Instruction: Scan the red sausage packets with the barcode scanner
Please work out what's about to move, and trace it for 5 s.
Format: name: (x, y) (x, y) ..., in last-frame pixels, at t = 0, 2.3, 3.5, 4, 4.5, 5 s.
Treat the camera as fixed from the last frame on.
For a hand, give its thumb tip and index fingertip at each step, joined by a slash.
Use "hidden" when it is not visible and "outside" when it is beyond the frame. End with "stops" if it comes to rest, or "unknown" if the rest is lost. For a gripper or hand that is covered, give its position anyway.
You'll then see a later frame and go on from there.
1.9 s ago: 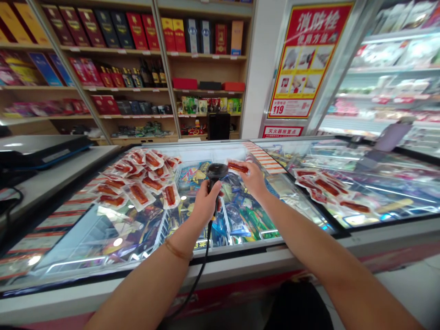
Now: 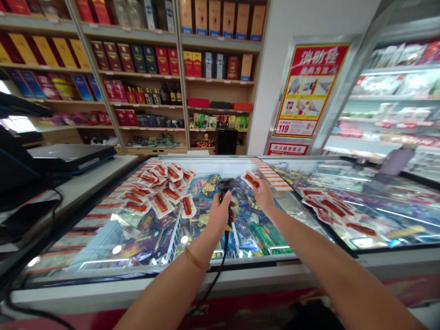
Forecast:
black corded barcode scanner: (225, 194) (232, 200) (228, 198) (230, 199) (229, 199) (236, 198)
red sausage packet: hidden hidden (251, 184) (251, 187) (253, 195) (255, 184)
left hand: (232, 189)/(227, 197) (239, 196)/(233, 203) (235, 194)/(229, 201) (237, 195)/(231, 201) (236, 195)/(230, 202) (243, 201)/(235, 206)
right hand: (254, 187)/(251, 179) (285, 198)/(289, 182) (249, 187)/(249, 187) (251, 187)/(252, 184) (252, 200)/(246, 191) (255, 188)/(255, 181)

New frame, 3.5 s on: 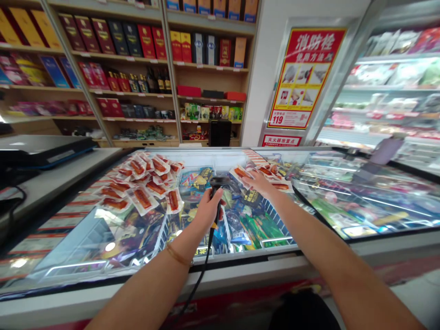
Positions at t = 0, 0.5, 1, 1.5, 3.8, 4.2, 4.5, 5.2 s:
black corded barcode scanner: (217, 192) (219, 192) (218, 192) (226, 190) (236, 192) (235, 194) (236, 191) (239, 192)
red sausage packet: (243, 175) (242, 179) (244, 187) (246, 175) (158, 209) stops
red sausage packet: (280, 186) (280, 186) (280, 186) (280, 186) (279, 184) (266, 185) (259, 176) (260, 175)
left hand: (224, 187)/(219, 195) (226, 188)/(221, 195) (225, 188)/(219, 195) (232, 194)/(224, 199) (244, 189)/(236, 196) (243, 192)/(235, 198) (243, 192)/(235, 197) (245, 195)/(238, 199)
right hand: (241, 179)/(241, 180) (243, 179)/(244, 176) (244, 193)/(238, 184) (247, 180)/(247, 173) (269, 187)/(280, 184) (263, 189)/(268, 181) (260, 180)/(260, 171) (262, 180)/(261, 169)

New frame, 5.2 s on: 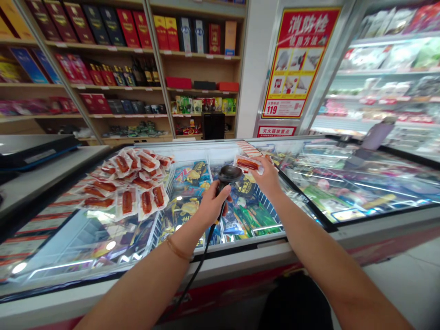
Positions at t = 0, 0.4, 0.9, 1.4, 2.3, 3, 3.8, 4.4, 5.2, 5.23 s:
black corded barcode scanner: (227, 182) (188, 169) (88, 186) (208, 171) (214, 178) (222, 176) (221, 175) (153, 172) (110, 181) (126, 180)
red sausage packet: (247, 164) (216, 171) (145, 192) stops
red sausage packet: hidden hidden hidden hidden (238, 169) (244, 152) (241, 153) (204, 162) (158, 181) (156, 182)
left hand: (232, 185)/(227, 190) (196, 165)/(191, 175) (91, 176)/(95, 187) (214, 163)/(210, 175) (221, 173)/(216, 182) (228, 182)/(223, 186) (227, 182)/(223, 185) (157, 165)/(161, 176) (114, 177)/(121, 186) (130, 175)/(135, 185)
right hand: (252, 169)/(250, 159) (220, 176)/(217, 165) (145, 196)/(149, 181) (238, 173)/(242, 164) (240, 175)/(243, 166) (252, 159)/(252, 149) (250, 159)/(250, 149) (211, 166)/(214, 161) (193, 172)/(190, 169) (200, 171)/(198, 168)

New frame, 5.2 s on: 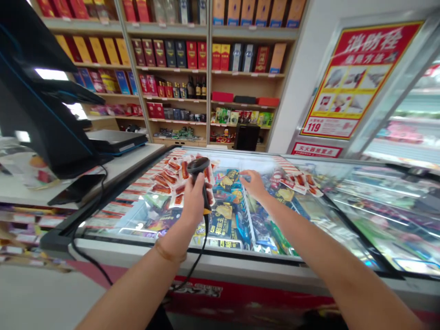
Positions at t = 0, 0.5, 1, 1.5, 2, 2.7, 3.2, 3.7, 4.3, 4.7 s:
black corded barcode scanner: (199, 175) (261, 182) (263, 191) (262, 190) (263, 190) (273, 189) (269, 188) (215, 169) (185, 168) (260, 176)
red sausage packet: (207, 182) (184, 187) stops
red sausage packet: hidden hidden (289, 184) (284, 190) (282, 193) (290, 176) (288, 176) (231, 164) hidden hidden
left hand: (204, 173)/(201, 180) (269, 179)/(260, 187) (272, 187)/(262, 194) (271, 188)/(262, 193) (272, 189)/(263, 195) (281, 195)/(271, 198) (279, 193)/(268, 196) (223, 166)/(217, 175) (189, 163)/(188, 173) (269, 174)/(259, 181)
right hand: (242, 178)/(239, 175) (313, 182)/(310, 178) (287, 189)/(289, 183) (287, 185)/(284, 186) (287, 197)/(284, 190) (295, 183)/(294, 173) (292, 184)/(291, 175) (231, 165)/(233, 159) (210, 162)/(208, 158) (290, 185)/(294, 177)

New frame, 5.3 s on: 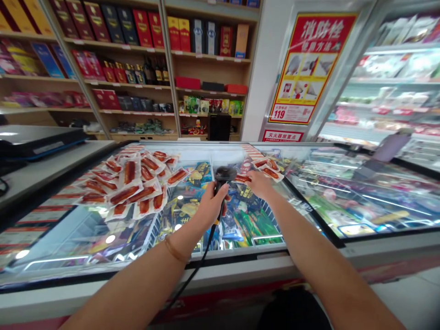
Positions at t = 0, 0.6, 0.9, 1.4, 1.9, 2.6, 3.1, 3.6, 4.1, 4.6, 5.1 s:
black corded barcode scanner: (222, 183) (221, 180) (223, 180) (223, 180) (201, 175) (45, 177) (188, 169) (214, 179) (220, 181) (223, 181) (224, 181)
red sausage packet: (243, 179) (247, 165) (246, 163) (246, 163) (233, 171) (150, 172) hidden hidden hidden hidden hidden
red sausage packet: hidden hidden hidden hidden hidden hidden hidden (266, 173) (255, 172) (248, 162) (248, 162)
left hand: (231, 183)/(223, 189) (227, 182)/(221, 188) (229, 184)/(223, 189) (229, 184)/(222, 189) (207, 168)/(204, 180) (48, 168)/(60, 181) (193, 161)/(192, 173) (221, 177)/(215, 182) (227, 182)/(220, 188) (230, 185)/(223, 190) (231, 187)/(224, 190)
right hand: (247, 182)/(246, 178) (253, 171)/(251, 164) (253, 170)/(251, 164) (253, 169)/(251, 164) (236, 174)/(238, 170) (145, 164)/(147, 159) (242, 169)/(243, 163) (264, 176)/(261, 175) (258, 177)/(258, 170) (253, 169)/(250, 158) (253, 170)/(250, 158)

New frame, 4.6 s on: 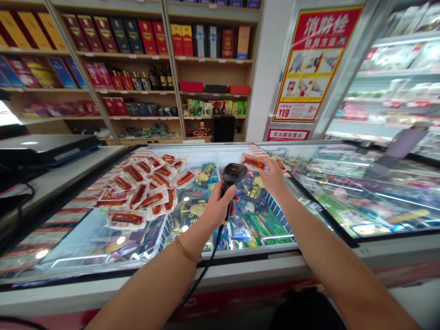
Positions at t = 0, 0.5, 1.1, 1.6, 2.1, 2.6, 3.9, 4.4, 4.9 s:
black corded barcode scanner: (232, 182) (233, 181) (146, 166) (111, 176) (204, 175) (214, 186) (223, 182) (230, 185) (201, 171)
red sausage packet: (254, 162) (254, 163) (185, 154) (166, 163) hidden hidden hidden hidden hidden
red sausage packet: hidden hidden hidden hidden (263, 165) (257, 165) (257, 164) (255, 165) (231, 169)
left hand: (239, 186)/(232, 190) (240, 187)/(232, 191) (151, 160)/(155, 171) (114, 167)/(121, 178) (210, 171)/(208, 180) (220, 181)/(215, 190) (226, 191)/(222, 193) (231, 196)/(226, 198) (208, 171)/(204, 178)
right hand: (260, 169)/(256, 159) (260, 170)/(256, 159) (187, 159)/(187, 150) (159, 165)/(166, 162) (260, 167)/(264, 160) (260, 167)/(259, 167) (256, 167)/(256, 159) (254, 168)/(253, 159) (228, 170)/(229, 166)

